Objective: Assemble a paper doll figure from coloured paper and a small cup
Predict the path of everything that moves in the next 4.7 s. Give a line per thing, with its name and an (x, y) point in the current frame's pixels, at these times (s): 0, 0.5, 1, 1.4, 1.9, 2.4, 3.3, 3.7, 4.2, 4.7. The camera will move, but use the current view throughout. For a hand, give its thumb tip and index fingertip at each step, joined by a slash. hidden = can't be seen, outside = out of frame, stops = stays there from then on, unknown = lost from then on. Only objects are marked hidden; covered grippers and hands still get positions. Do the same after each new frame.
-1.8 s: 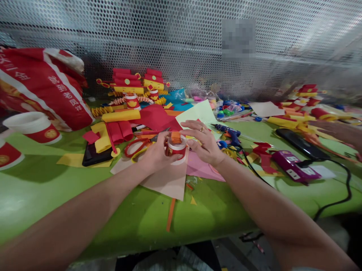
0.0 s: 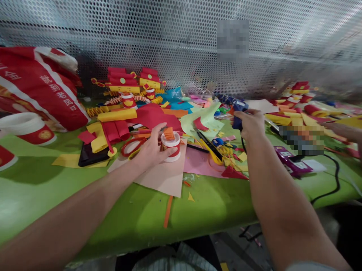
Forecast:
blue hot glue gun: (235, 108) (219, 110) (204, 122) (201, 123) (201, 122) (201, 122) (207, 118) (214, 112) (235, 118) (225, 127)
left hand: (175, 149)/(165, 125) (173, 148)/(167, 127) (174, 148)/(168, 129) (174, 148)/(168, 129) (173, 148)/(169, 129) (174, 148)/(169, 130) (172, 147)/(172, 134) (172, 147)/(172, 135) (173, 147)/(174, 136) (173, 148)/(174, 137)
right hand: (234, 113)/(244, 110) (210, 125)/(214, 122) (199, 134)/(205, 130) (196, 134)/(202, 130) (196, 134)/(203, 130) (196, 133)/(197, 128) (201, 129)/(208, 130) (207, 120)/(214, 124) (227, 118)/(229, 122) (222, 127)/(228, 132)

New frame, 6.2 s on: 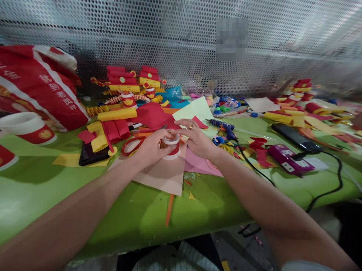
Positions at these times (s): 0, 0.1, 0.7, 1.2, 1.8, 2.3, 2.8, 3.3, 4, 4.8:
blue hot glue gun: (225, 128) (225, 128) (225, 128) (225, 128) (225, 128) (225, 128) (225, 128) (225, 128) (223, 126) (232, 103)
left hand: (173, 147)/(172, 141) (173, 146)/(172, 141) (173, 146)/(172, 140) (172, 146)/(172, 140) (173, 147)/(171, 130) (174, 147)/(165, 121) (174, 143)/(162, 120) stops
right hand: (187, 139)/(170, 136) (187, 139)/(170, 135) (188, 140)/(171, 135) (188, 141)/(170, 135) (188, 141)/(171, 133) (180, 138)/(170, 133) (182, 135)/(173, 131) (183, 136)/(174, 134) (225, 127)/(229, 131) (235, 104)/(228, 114)

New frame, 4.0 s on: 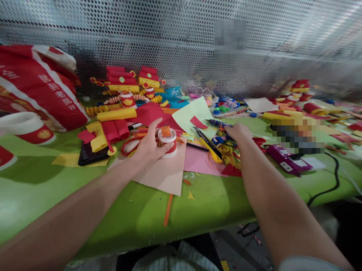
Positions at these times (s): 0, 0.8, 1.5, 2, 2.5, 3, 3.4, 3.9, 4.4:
blue hot glue gun: (222, 126) (231, 104) (211, 116) (201, 123) (199, 123) (199, 122) (200, 122) (199, 122) (207, 115)
left hand: (171, 146)/(161, 120) (170, 145)/(160, 120) (171, 145)/(162, 123) (171, 145)/(163, 128) (171, 146)/(163, 127) (171, 145)/(163, 128) (171, 145)/(164, 128) (170, 143)/(167, 130) (169, 145)/(169, 134)
right hand: (224, 127)/(229, 131) (233, 104)/(227, 114) (203, 133)/(208, 131) (195, 138)/(203, 134) (193, 137)/(201, 133) (192, 136)/(202, 134) (193, 136)/(201, 133) (193, 136)/(200, 132) (198, 128)/(207, 129)

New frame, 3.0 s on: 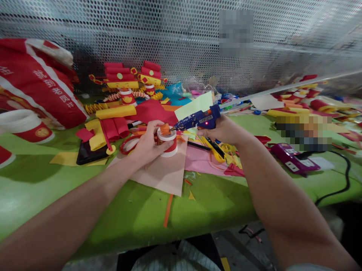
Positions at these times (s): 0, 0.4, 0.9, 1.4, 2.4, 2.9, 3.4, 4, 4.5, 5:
blue hot glue gun: (201, 120) (201, 120) (201, 120) (209, 112) (232, 119) (223, 123) (225, 125) stops
left hand: (171, 144)/(163, 126) (171, 144)/(164, 126) (171, 142)/(167, 128) (169, 144)/(169, 132) (171, 146)/(168, 134) (171, 147)/(168, 135) (172, 148)/(169, 134) (171, 147)/(168, 135) (171, 147)/(169, 135) (171, 148)/(169, 128)
right hand: (193, 134)/(204, 132) (194, 134)/(202, 131) (194, 134)/(201, 130) (200, 126)/(209, 127) (225, 123)/(227, 123) (226, 120)/(224, 122) (195, 125)/(186, 123) (184, 137)/(169, 136) (185, 138)/(169, 136) (186, 137)/(171, 133)

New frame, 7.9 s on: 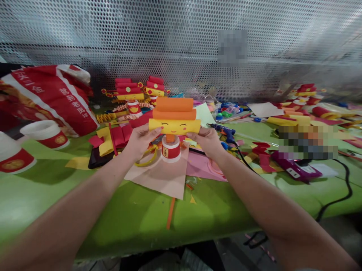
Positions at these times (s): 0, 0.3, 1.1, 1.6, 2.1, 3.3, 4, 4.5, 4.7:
small red and white paper cup: (171, 149) (171, 149) (171, 149) (171, 149) (171, 149) (167, 156) (166, 153) stops
yellow and orange paper-roll doll head: (174, 119) (173, 122) (169, 122) (169, 121) (149, 114) (127, 121) stops
orange paper rectangle: (173, 117) (173, 117) (173, 117) (173, 117) (173, 117) (173, 117) (173, 117) (172, 118) (173, 108)
left hand: (162, 129)/(163, 126) (163, 137)/(163, 131) (163, 139)/(162, 135) (163, 140)/(162, 134) (148, 129)/(147, 127) (129, 125)/(116, 114) (145, 132)/(161, 132) (147, 133)/(162, 134) (147, 133)/(162, 134)
right hand: (187, 136)/(184, 132) (185, 138)/(182, 134) (183, 135)/(178, 132) (183, 134)/(179, 132) (187, 130)/(186, 127) (168, 165)/(169, 136) (176, 116)/(175, 115) (177, 118)/(176, 118) (179, 105)/(179, 106)

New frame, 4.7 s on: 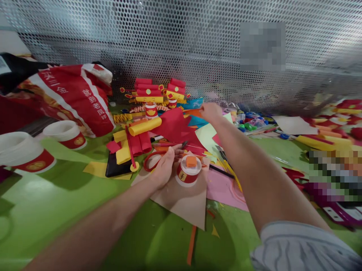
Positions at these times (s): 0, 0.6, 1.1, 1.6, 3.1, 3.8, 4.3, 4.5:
small red and white paper cup: (188, 171) (189, 170) (181, 150) (171, 133) (187, 135) stops
orange paper rectangle: (193, 114) (212, 103) (215, 145) (187, 184) (187, 179) (197, 184) stops
left hand: (171, 146)/(183, 146) (189, 164)/(177, 137) (184, 155)/(156, 125) (173, 137)/(152, 114) (184, 189)/(184, 192) (190, 189)/(183, 193) (190, 189)/(189, 191) (189, 194)/(191, 197)
right hand: (200, 112)/(200, 112) (218, 110)/(216, 111) (227, 160)/(226, 158) (201, 182)/(197, 181) (204, 189)/(200, 190) (201, 194)/(205, 194) (206, 190)/(205, 190) (209, 189)/(208, 190)

